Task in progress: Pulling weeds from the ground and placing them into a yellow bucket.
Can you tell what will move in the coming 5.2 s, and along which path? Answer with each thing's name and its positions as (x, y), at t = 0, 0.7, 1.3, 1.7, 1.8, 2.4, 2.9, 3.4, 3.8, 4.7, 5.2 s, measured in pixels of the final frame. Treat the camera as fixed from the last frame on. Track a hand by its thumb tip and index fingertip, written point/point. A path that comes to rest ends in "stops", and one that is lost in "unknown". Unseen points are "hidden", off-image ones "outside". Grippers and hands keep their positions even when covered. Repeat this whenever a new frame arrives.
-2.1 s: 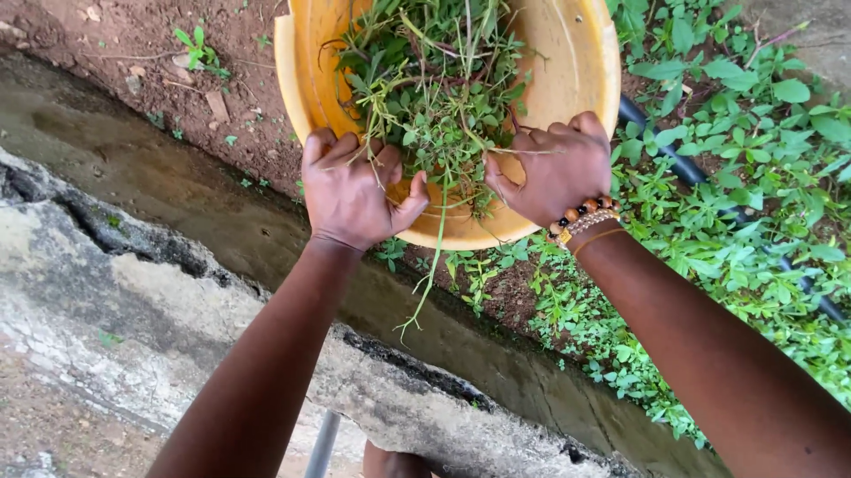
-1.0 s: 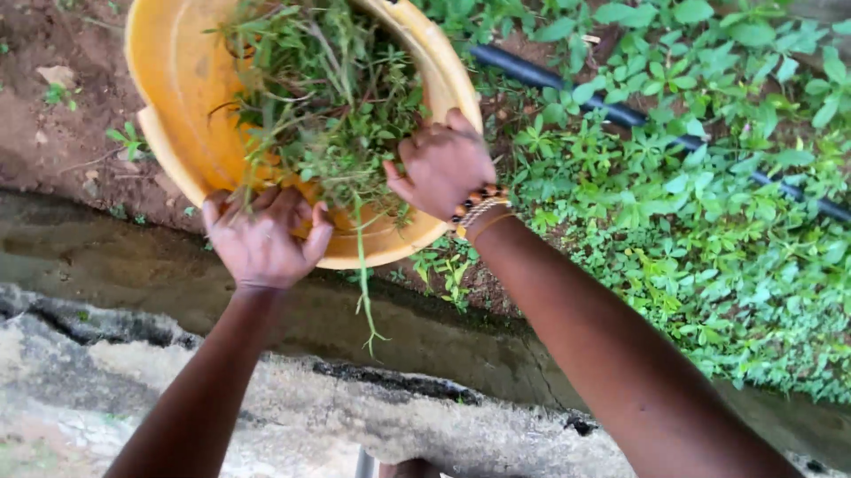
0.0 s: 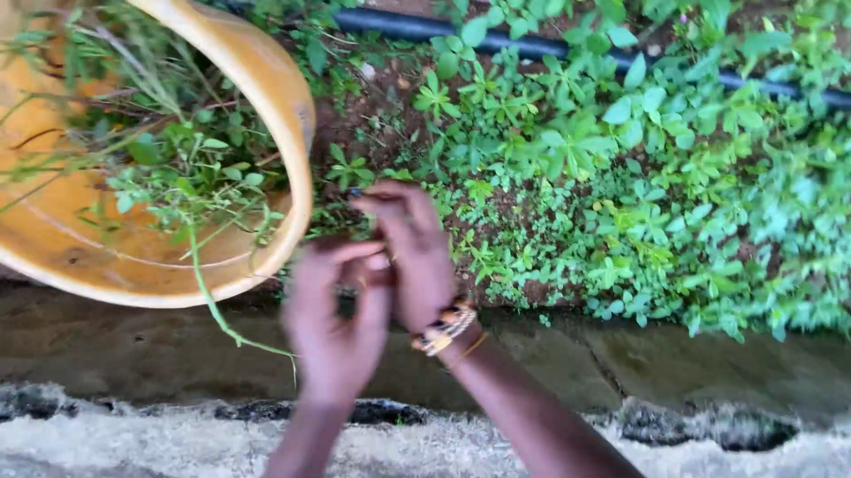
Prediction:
handful of small weeds: hidden hidden hidden hidden hidden (477, 211) (470, 217) (475, 228) (471, 211) (485, 208) (493, 206)
left hand: (376, 265)/(371, 248) (493, 209)/(493, 208) (496, 219)/(498, 214) (501, 217)/(503, 209) (503, 218)/(506, 210) (491, 205)/(493, 199) (479, 215)/(485, 209) (480, 203)/(484, 208) (478, 197)/(488, 190) (472, 195)/(481, 210) (501, 202)/(506, 207)
right hand: (376, 236)/(362, 200) (509, 168)/(508, 168) (528, 221)/(532, 211) (554, 184)/(557, 177) (553, 192)/(554, 188) (547, 219)/(545, 206) (526, 216)/(525, 210) (506, 230)/(496, 216) (518, 198)/(531, 185) (509, 233)/(498, 217) (557, 213)/(556, 205)

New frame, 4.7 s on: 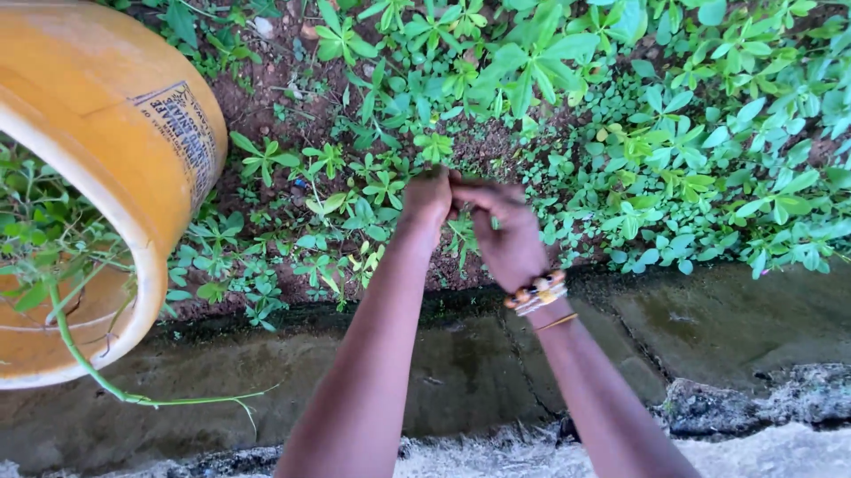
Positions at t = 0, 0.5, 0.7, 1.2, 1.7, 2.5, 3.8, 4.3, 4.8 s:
yellow plastic bucket: (90, 183) (90, 183) (90, 183) (90, 183) (90, 183) (90, 183) (90, 183) (101, 139) (147, 144)
handful of small weeds: (461, 177) (473, 173) (477, 177) (479, 178) (477, 163) (141, 378) hidden hidden hidden
left hand: (442, 163)/(459, 180) (482, 165)/(492, 170) (486, 171)/(496, 173) (487, 169)/(496, 178) (488, 154)/(494, 162) (98, 287)/(149, 302) (195, 226)/(172, 244) (236, 293)/(193, 269) (415, 292)/(390, 288)
right hand: (485, 210)/(460, 192) (565, 165)/(561, 154) (547, 174)/(539, 169) (509, 176)/(505, 172) (533, 136)/(532, 126) (138, 341)/(128, 321) (93, 164)/(71, 134) (184, 190)/(217, 154) (572, 208)/(568, 212)

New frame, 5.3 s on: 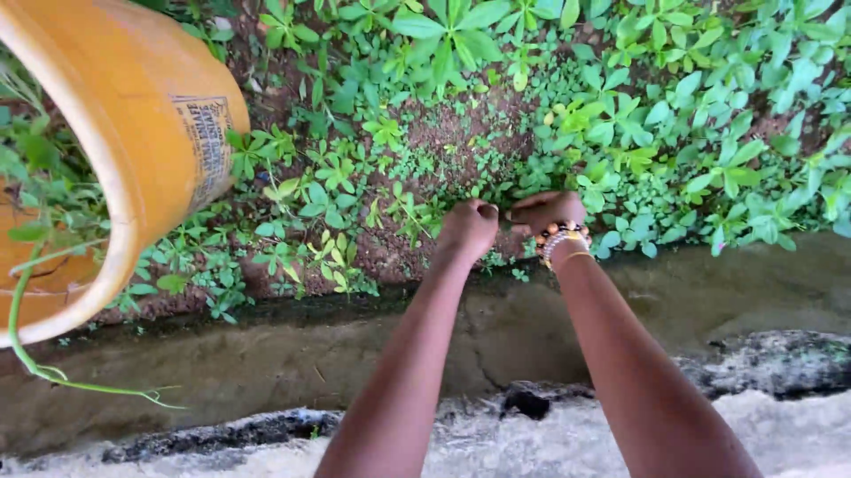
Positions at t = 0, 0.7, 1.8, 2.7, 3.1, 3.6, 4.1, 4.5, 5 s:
handful of small weeds: hidden (484, 224) (470, 169) (481, 188) (462, 153) (475, 175) (457, 155) (458, 158) (491, 217)
left hand: (490, 207)/(487, 209) (497, 218)/(497, 233) (478, 167)/(491, 187) (493, 178)/(507, 195) (473, 149)/(486, 164) (491, 172)/(497, 182) (471, 153)/(471, 164) (472, 163)/(477, 176) (494, 169)/(498, 201)
right hand: (510, 212)/(517, 209) (542, 204)/(530, 194) (544, 167)/(539, 158) (537, 173)/(538, 169) (534, 169)/(530, 165) (527, 187)/(531, 187) (506, 196)/(501, 177) (525, 171)/(526, 155) (508, 203)/(503, 194)

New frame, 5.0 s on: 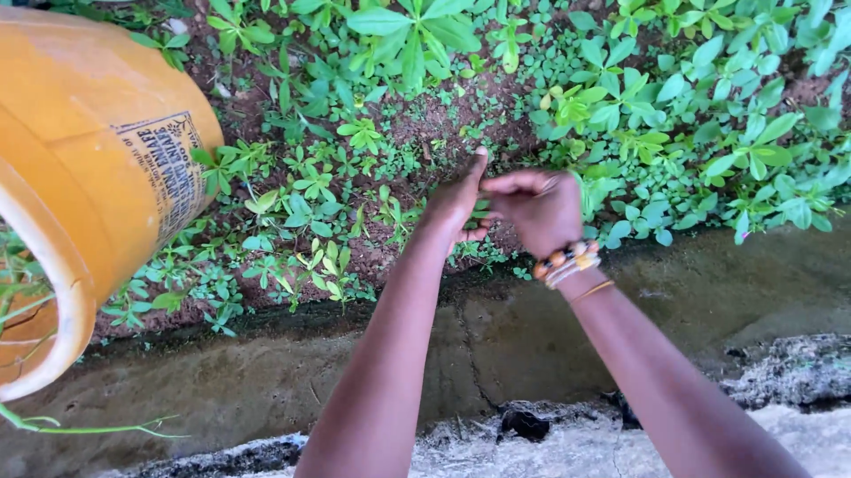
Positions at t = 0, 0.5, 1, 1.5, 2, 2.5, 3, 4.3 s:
handful of small weeds: (479, 210) (433, 159) (440, 192) (215, 229) outside hidden hidden hidden
left hand: (480, 156)/(488, 190) (442, 147)/(456, 167) (420, 125)/(448, 163) (159, 231)/(220, 269) outside outside (449, 265)/(423, 249) (453, 245)/(423, 238)
right hand: (495, 196)/(489, 185) (483, 160)/(488, 130) (448, 179)/(442, 166) (176, 289)/(89, 221) outside (127, 188)/(27, 170) (485, 253)/(484, 242) (505, 252)/(498, 244)

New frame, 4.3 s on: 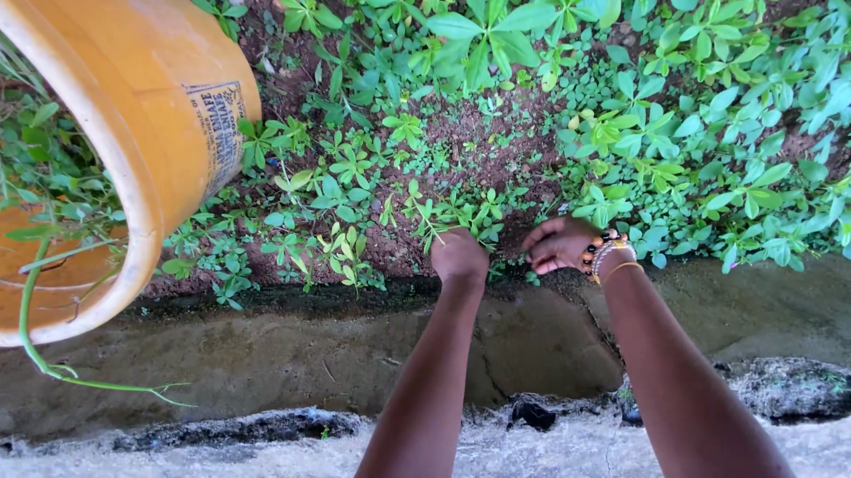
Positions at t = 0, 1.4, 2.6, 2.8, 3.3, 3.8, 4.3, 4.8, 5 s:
yellow plastic bucket: (104, 153) (104, 153) (104, 153) (104, 153) (108, 153) (199, 134) (166, 140) (127, 148) (117, 151)
handful of small weeds: hidden (451, 268) outside outside (0, 297) (104, 299) (208, 302) hidden hidden
left hand: (477, 248)/(449, 238) (468, 274)/(470, 269) outside outside outside (261, 252)/(255, 232) (232, 222)/(232, 212) (194, 198)/(186, 186) (266, 171)/(202, 140)
right hand: (533, 258)/(526, 251) (490, 261)/(483, 249) outside outside (40, 152)/(56, 127) (295, 247)/(310, 226) (277, 267)/(306, 218) (266, 287)/(272, 203) (290, 306)/(278, 202)

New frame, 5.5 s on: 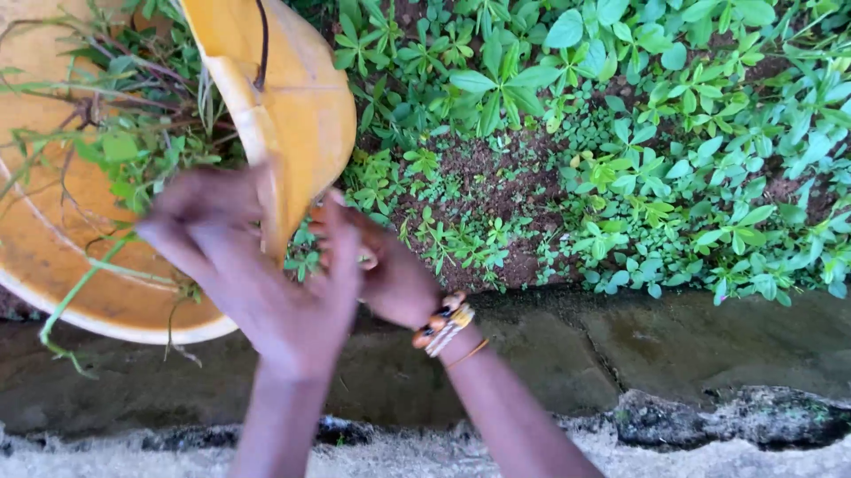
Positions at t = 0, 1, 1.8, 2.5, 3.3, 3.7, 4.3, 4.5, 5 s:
bunch of leafy green weeds: hidden (409, 90) (396, 105) (386, 98) (380, 138) (387, 135) (376, 143) (376, 156) (160, 186)
left hand: (335, 200)/(279, 158) (401, 96)/(391, 93) (384, 118)/(378, 111) (380, 126)/(374, 110) (394, 136)/(373, 125) (385, 142)/(374, 129) (388, 143)/(375, 129) (392, 153)/(364, 133) (195, 231)/(211, 208)
right hand: (324, 278)/(316, 214) (466, 89)/(455, 81) (418, 94)/(421, 81) (388, 103)/(403, 70) (440, 89)/(431, 86) (416, 119)/(401, 105) (438, 107)/(435, 99) (449, 115)/(442, 106) (129, 208)/(123, 148)

